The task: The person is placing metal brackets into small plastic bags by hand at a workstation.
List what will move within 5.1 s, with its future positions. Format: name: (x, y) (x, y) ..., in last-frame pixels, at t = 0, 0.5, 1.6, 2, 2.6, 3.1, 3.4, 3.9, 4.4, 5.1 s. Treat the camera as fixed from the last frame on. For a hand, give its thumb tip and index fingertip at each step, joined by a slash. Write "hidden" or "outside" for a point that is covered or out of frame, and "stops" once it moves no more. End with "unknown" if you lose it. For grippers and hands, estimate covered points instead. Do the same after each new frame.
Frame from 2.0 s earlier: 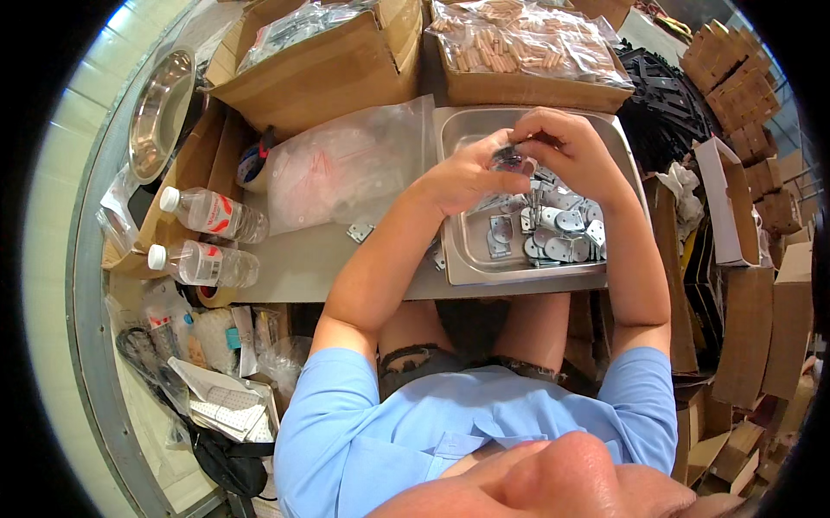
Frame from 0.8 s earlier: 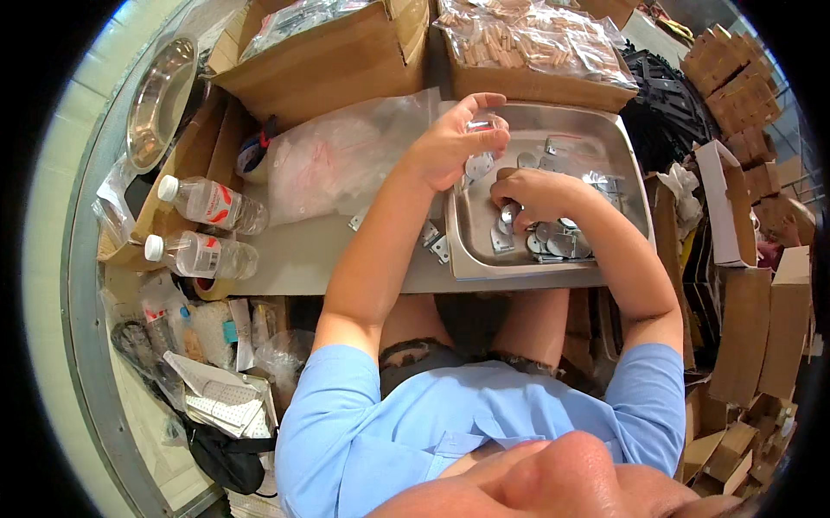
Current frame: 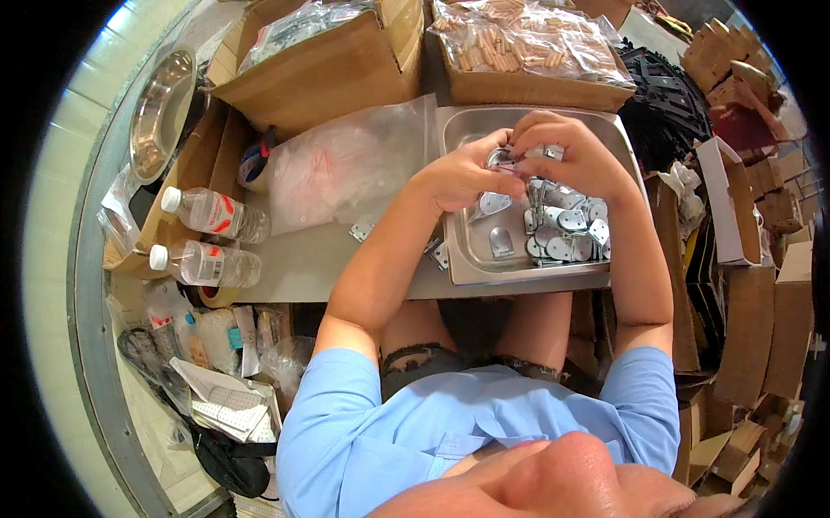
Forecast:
small clear zip bag: (494, 188) (517, 150) (443, 111) hidden hidden hidden hidden hidden hidden hidden
small clear zip bag: hidden hidden (567, 165) (539, 182) (543, 165) (520, 149) (520, 147) (501, 133) (514, 154) (513, 183)
left hand: (520, 189)/(530, 145) (523, 157)/(519, 136) (422, 78)/(426, 89) outside (536, 152)/(530, 142) (510, 125)/(515, 122) (501, 117)/(499, 121) (473, 93)/(472, 105) (518, 135)/(506, 136) (520, 166)/(516, 134)
right hand: (526, 172)/(518, 154) (527, 138)/(528, 130) (551, 121)/(557, 123) (523, 156)/(527, 148) (568, 174)/(558, 151) (539, 139)/(537, 140) (534, 130)/(531, 125) (525, 154)/(516, 130) (538, 121)/(528, 104) (530, 183)/(509, 160)

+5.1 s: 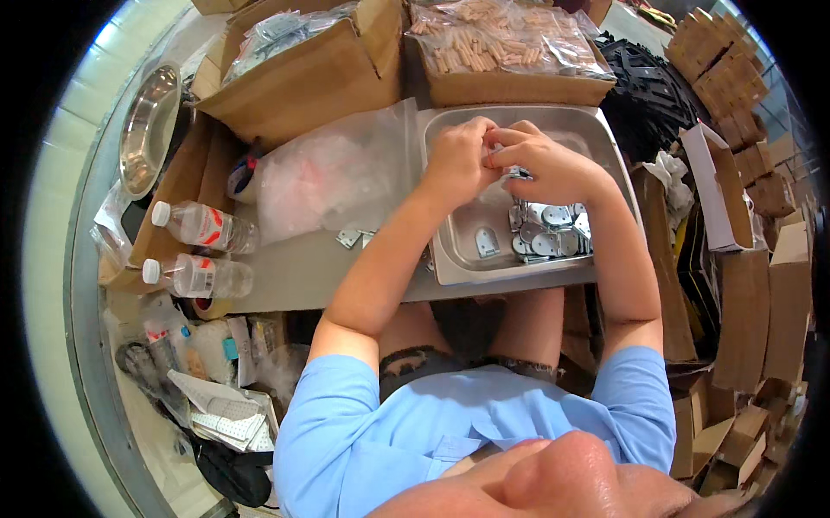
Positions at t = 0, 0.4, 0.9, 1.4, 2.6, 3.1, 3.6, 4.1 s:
small clear zip bag: (495, 181) (495, 178) (507, 197) (491, 202) (496, 205) (487, 200) (493, 195) (494, 195)
small stack of metal brackets: hidden (547, 215) (555, 168) (486, 210) hidden hidden hidden hidden
small stack of metal brackets: hidden hidden hidden hidden hidden hidden (535, 153) (507, 150)
left hand: (502, 164)/(496, 132) (511, 165)/(498, 134) (528, 197)/(530, 160) (521, 177)/(534, 156) (526, 201)/(539, 170) (521, 178)/(533, 153) (518, 185)/(533, 153) (510, 192)/(538, 158)
right hand: (512, 180)/(490, 158) (551, 231)/(543, 207) (555, 178)/(553, 158) (541, 149)/(541, 143) (544, 147)/(542, 131) (533, 180)/(530, 166) (546, 157)/(549, 147) (514, 175)/(513, 168)

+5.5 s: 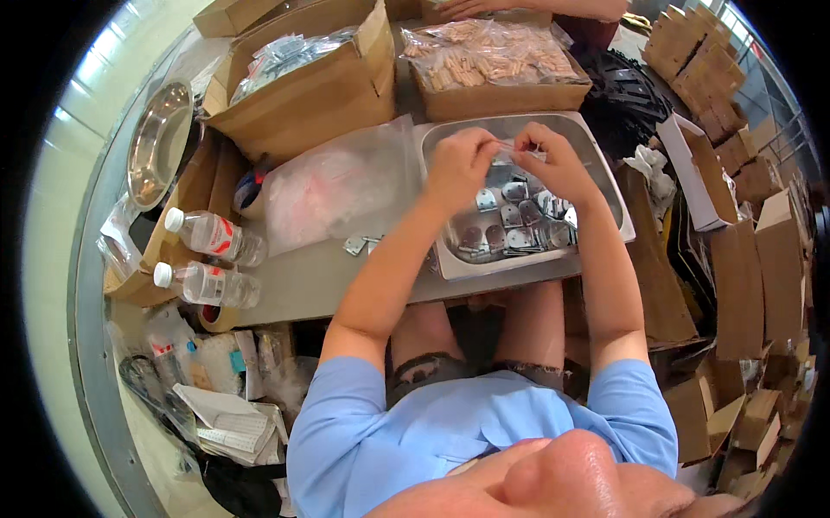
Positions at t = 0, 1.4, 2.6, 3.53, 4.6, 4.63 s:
small clear zip bag: hidden (492, 156) (487, 179) (495, 215) (490, 223) (490, 223)
left hand: (498, 147)/(493, 144) (480, 141)/(479, 127) (502, 167)/(490, 154) (525, 210)/(524, 175) (519, 210)/(535, 184) (519, 210)/(534, 184)
right hand: (515, 158)/(520, 149) (499, 137)/(501, 132) (503, 166)/(500, 157) (569, 216)/(555, 198) (555, 214)/(550, 194) (554, 215)/(550, 195)

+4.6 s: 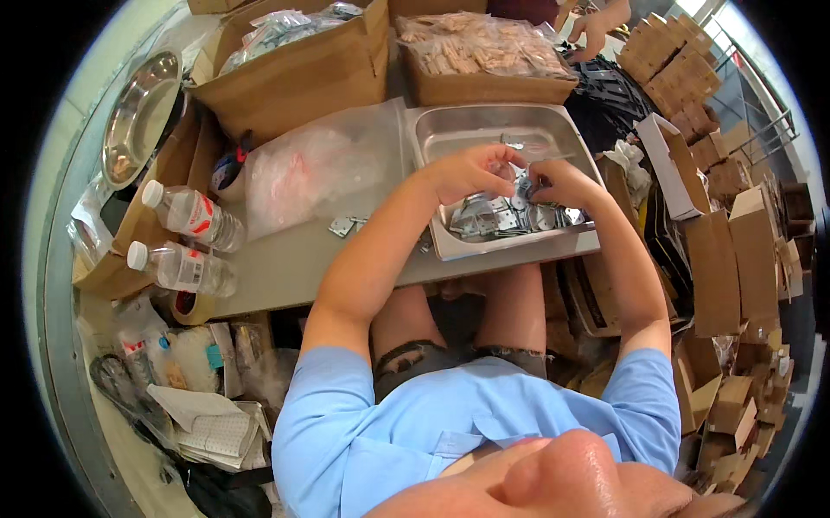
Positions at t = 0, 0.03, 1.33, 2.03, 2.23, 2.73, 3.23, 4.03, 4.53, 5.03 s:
small clear zip bag: (482, 203) (482, 203) (479, 205) (484, 206) (484, 205) (486, 197) (501, 163) (493, 151) hidden hidden
rectangular steel tray: (506, 180) (506, 180) (506, 180) (506, 180) (506, 180) (506, 180) (506, 180) (506, 180) (507, 187) (515, 216)
small stack of metal brackets: (534, 189) (534, 189) (513, 145) hidden hidden hidden hidden hidden hidden hidden
small stack of metal brackets: hidden hidden hidden (540, 177) (514, 146) (493, 165) hidden hidden hidden hidden
left hand: (513, 191)/(526, 168) (513, 191)/(525, 168) (507, 190)/(522, 161) (509, 195)/(523, 166) (508, 195)/(520, 170) (508, 183)/(522, 153) (494, 139)/(494, 142) (482, 124)/(478, 129) outside (485, 194)/(483, 179)
right hand: (539, 200)/(535, 180) (538, 201)/(535, 181) (523, 163)/(520, 149) (541, 189)/(535, 174) (519, 152)/(515, 146) (510, 172)/(510, 166) (511, 152)/(514, 148) (528, 159)/(533, 158) (536, 250)/(538, 242) (529, 290)/(535, 283)

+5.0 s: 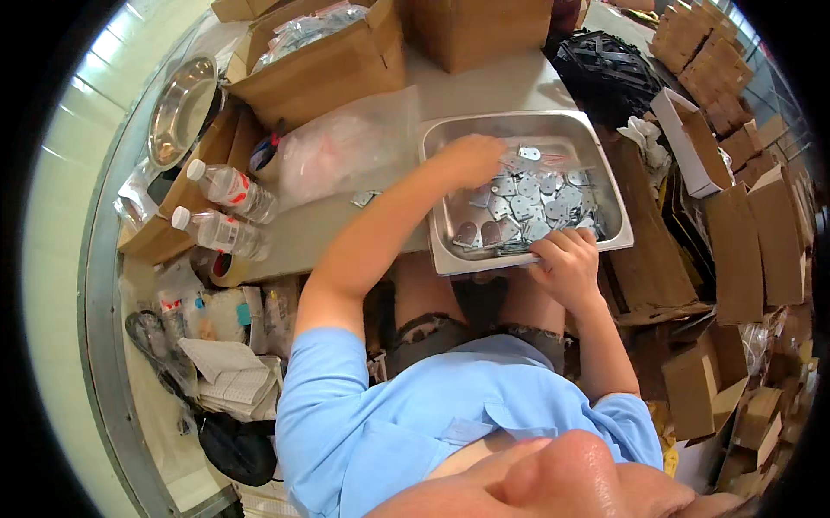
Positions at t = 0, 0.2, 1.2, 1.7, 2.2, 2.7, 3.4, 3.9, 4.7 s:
small clear zip bag: hidden (501, 160) (519, 179) (523, 193) (512, 197) (506, 217) (495, 212) (495, 206) (501, 177)
small stack of metal brackets: hidden hidden hidden hidden (543, 225) (542, 194) (519, 177) hidden hidden
left hand: (496, 171)/(495, 158) (486, 176)/(480, 166) (530, 166)/(520, 168) (533, 194)/(524, 177) (525, 190)/(524, 166) (520, 220)/(528, 193) (525, 204)/(545, 186) (526, 185)/(543, 171) (521, 159)/(522, 138)
right hand: (535, 261)/(540, 254) (531, 266)/(542, 248) (542, 194)/(545, 185) (537, 192)/(536, 176) (547, 232)/(540, 212) (548, 197)/(547, 179) (535, 171)/(530, 156) (541, 236)/(531, 204) (526, 231)/(524, 206)

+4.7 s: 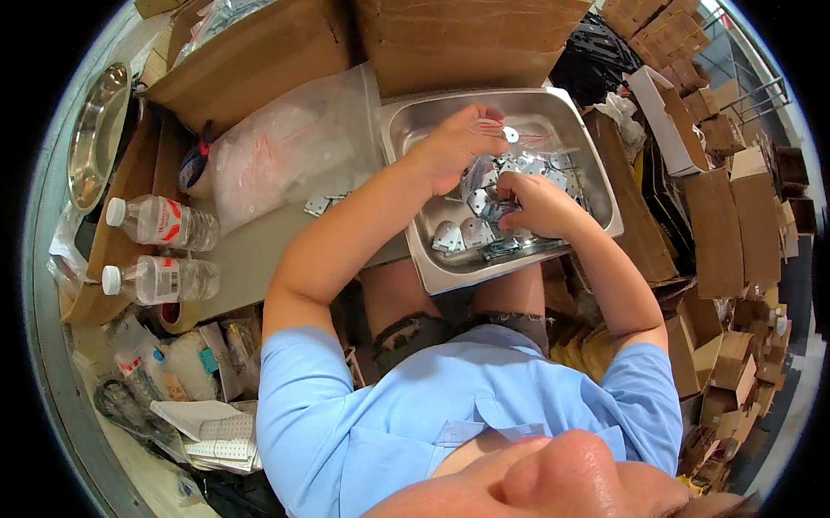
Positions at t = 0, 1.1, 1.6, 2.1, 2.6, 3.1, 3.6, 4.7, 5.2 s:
small clear zip bag: (481, 166) (497, 182) (507, 179) (390, 12) hidden hidden hidden hidden hidden
small clear zip bag: hidden hidden hidden (543, 156) (533, 151) (521, 126) (493, 107) (503, 138) (496, 152)
small stack of metal brackets: (502, 210) (505, 178) hidden hidden hidden hidden hidden hidden hidden
left hand: (507, 145)/(503, 119) (510, 169)/(517, 152) (513, 159)/(512, 157) outside (503, 103)/(501, 78) (496, 131)/(490, 124) (482, 101)/(485, 101) (500, 136)/(487, 132) (498, 152)/(500, 114)
right hand: (508, 221)/(504, 194) (527, 163)/(530, 157) (524, 167)/(530, 159) (558, 158)/(559, 148) (546, 144)/(548, 141) (528, 105)/(529, 99) (522, 107)/(521, 97) (527, 128)/(526, 115) (512, 164)/(502, 140)

